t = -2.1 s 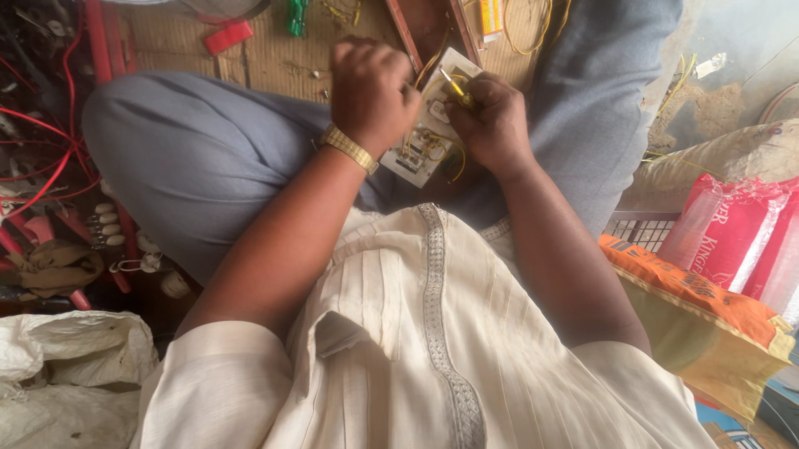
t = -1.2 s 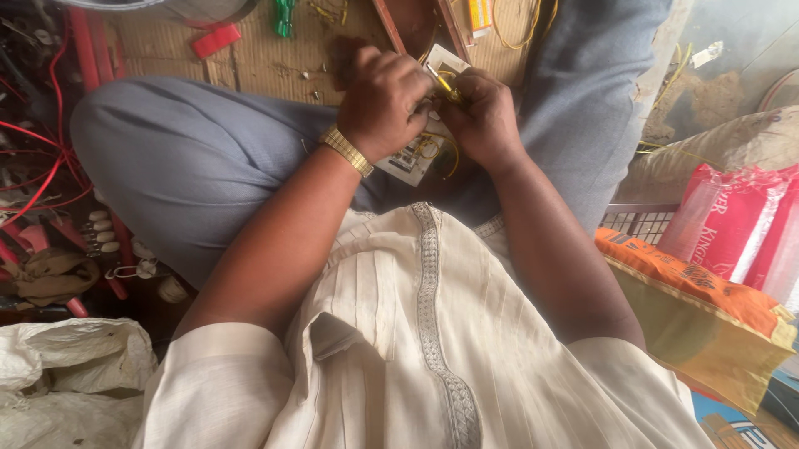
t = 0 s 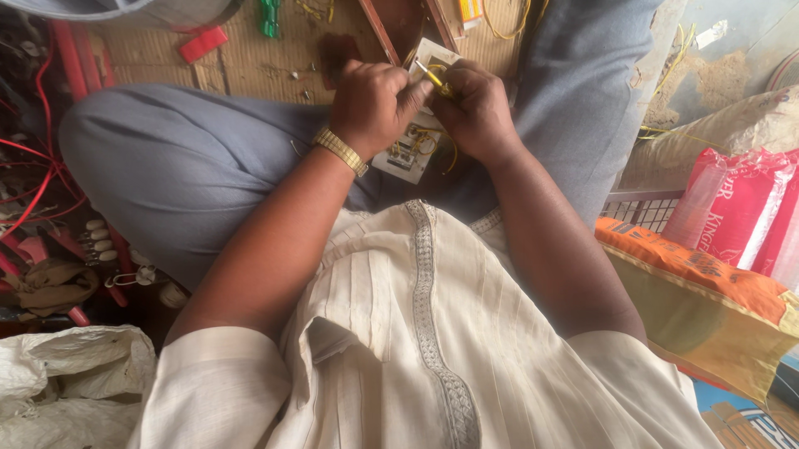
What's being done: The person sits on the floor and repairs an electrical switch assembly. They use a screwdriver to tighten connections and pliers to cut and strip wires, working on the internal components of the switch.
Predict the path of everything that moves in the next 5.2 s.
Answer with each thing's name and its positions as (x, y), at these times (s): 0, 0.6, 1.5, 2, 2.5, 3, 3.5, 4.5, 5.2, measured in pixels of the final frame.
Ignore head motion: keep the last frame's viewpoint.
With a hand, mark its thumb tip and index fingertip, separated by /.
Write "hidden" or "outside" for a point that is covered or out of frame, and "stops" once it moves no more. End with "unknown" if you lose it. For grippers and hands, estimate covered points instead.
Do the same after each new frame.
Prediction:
yellow-handled screwdriver: (438, 82) (436, 86) (433, 87) (438, 81) (437, 80) (448, 71) (450, 66) (447, 72) (453, 67)
left hand: (424, 85)/(407, 92) (416, 80)/(393, 108) (417, 95)/(406, 104) (404, 85)/(407, 101) (408, 89)/(410, 103) (421, 94)/(417, 92) (421, 82)/(413, 89) (423, 91)/(416, 78) (415, 92)/(412, 77)
right hand: (428, 95)/(435, 89) (428, 103)/(440, 98) (427, 102)/(436, 94) (428, 99)/(437, 94) (429, 100)/(438, 91) (432, 96)/(435, 83) (438, 82)/(447, 71) stops

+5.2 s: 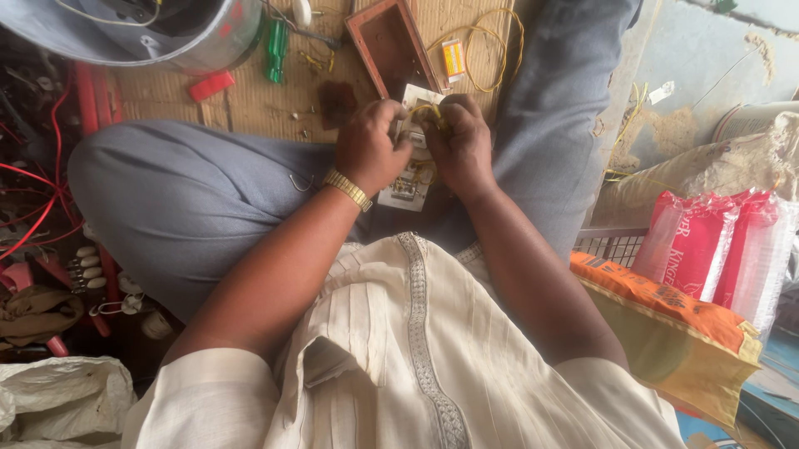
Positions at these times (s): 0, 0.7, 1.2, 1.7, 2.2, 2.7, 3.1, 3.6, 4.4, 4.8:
yellow-handled screwdriver: (438, 115) (448, 111) (453, 111) (443, 127) (436, 131) (435, 130) (434, 127) (428, 128) (417, 137) (420, 141)
left hand: (403, 135)/(401, 122) (419, 144)/(419, 135) (417, 159)/(395, 132) (411, 149)/(400, 133) (411, 150)/(399, 134) (411, 148)/(401, 132) (413, 148)/(400, 134) (410, 149)/(397, 136) (404, 148)/(393, 123) (412, 146)/(400, 125)
right hand: (426, 125)/(433, 116) (439, 125)/(444, 117) (441, 123)/(447, 112) (446, 132)/(445, 121) (443, 137)/(441, 124) (444, 134)/(439, 121) (442, 132)/(436, 119) (440, 132)/(430, 119) (428, 141)/(418, 129) (430, 146)/(417, 129)

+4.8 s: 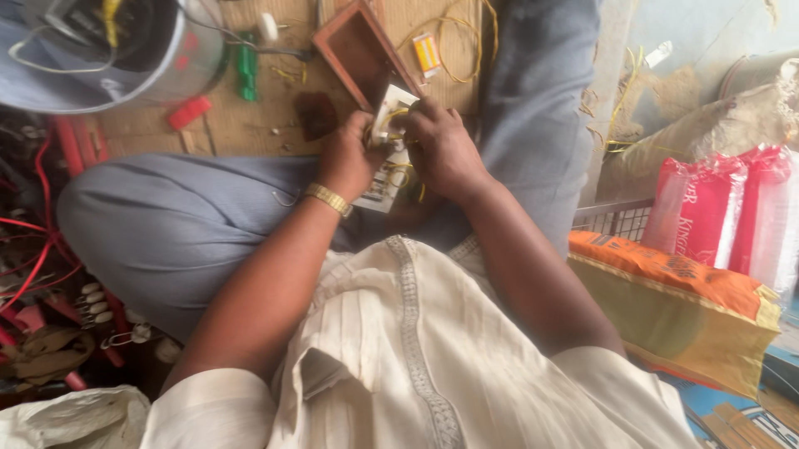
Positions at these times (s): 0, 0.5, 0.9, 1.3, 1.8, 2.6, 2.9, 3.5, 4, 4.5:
white switch plate with yellow wires: (390, 147) (385, 149) (391, 146) (396, 144) (402, 144) (411, 139) (412, 138) (411, 136) (414, 135) (407, 135)
yellow-handled screwdriver: (402, 140) (433, 146) (424, 147) (421, 148) (426, 146) (438, 147) (441, 147) (432, 142) (428, 139) (447, 138)
left hand: (396, 145)/(383, 125) (381, 148)/(369, 134) (388, 143)/(374, 130) (389, 143)/(379, 128) (396, 144)/(388, 127) (405, 138)/(398, 120) (406, 138)/(399, 121) (406, 134)/(399, 119) (406, 133)/(400, 119) (398, 131)/(390, 105)
right hand: (413, 143)/(396, 128) (434, 171)/(430, 149) (428, 171)/(421, 153) (433, 167)/(423, 148) (433, 160)/(440, 153) (438, 174)/(451, 142) (446, 162)/(454, 136) (438, 152)/(441, 143) (444, 164)/(431, 140) (449, 143)/(453, 124)

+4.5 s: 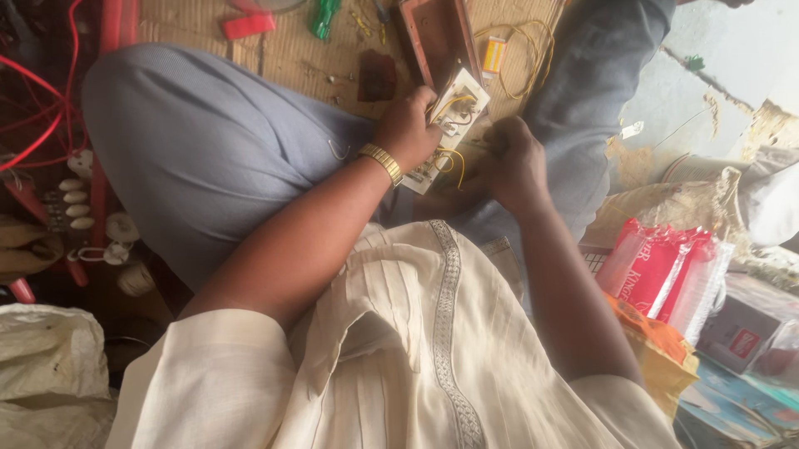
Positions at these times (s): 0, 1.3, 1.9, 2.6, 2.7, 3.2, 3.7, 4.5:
yellow-handled screwdriver: (484, 145) (472, 125) (493, 161) (467, 148) (467, 145) (472, 141) (462, 147) (474, 136)
left hand: (438, 124)/(437, 96) (433, 122)/(431, 103) (425, 112)/(428, 102) (431, 112)/(423, 100) (433, 111)/(425, 100) (434, 112)/(427, 100) (440, 115)/(430, 101) (452, 128)/(435, 104)
right hand: (486, 150)/(494, 134) (473, 131)/(474, 121) (482, 177)/(475, 161) (459, 148)/(457, 136) (460, 146)/(456, 136) (460, 142)/(461, 134) (459, 145)/(463, 139) (468, 134)/(473, 129)

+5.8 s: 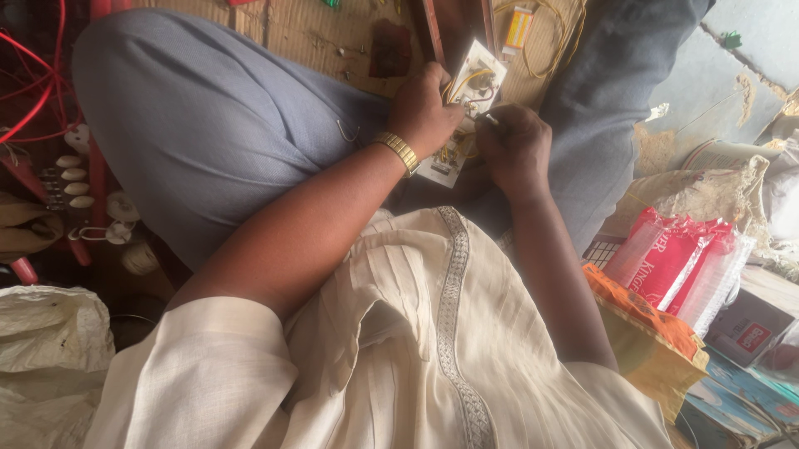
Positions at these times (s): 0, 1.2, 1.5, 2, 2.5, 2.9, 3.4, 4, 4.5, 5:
yellow-handled screwdriver: (492, 120) (469, 135) (472, 131) (508, 145) (501, 127) (497, 130) (493, 124) (491, 120) stops
left hand: (458, 105)/(447, 83) (466, 114)/(448, 86) (464, 108)/(449, 82) (455, 111)/(446, 89) (457, 117)/(447, 104) stops
right hand: (484, 124)/(490, 120) (473, 130)/(484, 128) (472, 130)/(484, 120) (501, 152)/(507, 136) (500, 140)/(499, 130) (508, 136)/(512, 123) (499, 130)/(511, 131) (506, 120)/(508, 114) (491, 124)/(509, 123) (489, 131)/(502, 118)

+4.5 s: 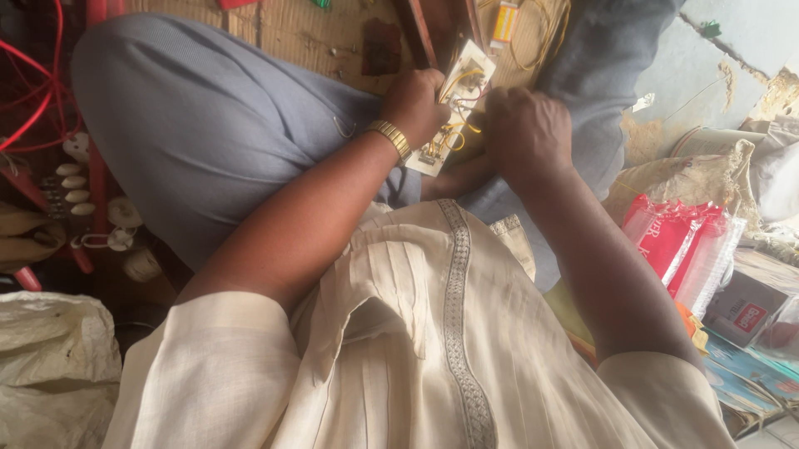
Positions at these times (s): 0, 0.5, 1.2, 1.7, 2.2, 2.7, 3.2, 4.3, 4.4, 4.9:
yellow-handled screwdriver: (481, 112) (478, 114) (482, 128) (463, 154) (461, 155) (452, 151) (458, 157) (451, 156) (454, 158) (455, 161)
left hand: (445, 108)/(445, 102) (444, 108)/(444, 100) (439, 116)/(423, 96) (419, 132)/(418, 125) (422, 136)/(415, 127) stops
right hand: (482, 117)/(500, 116) (481, 125)/(493, 111) (492, 144)/(486, 126) (471, 161)/(469, 144) (466, 163)/(465, 149) (458, 163)/(461, 157) (465, 164)/(463, 152) (438, 182)/(461, 169) (459, 162)/(459, 148) (464, 171)/(459, 154)

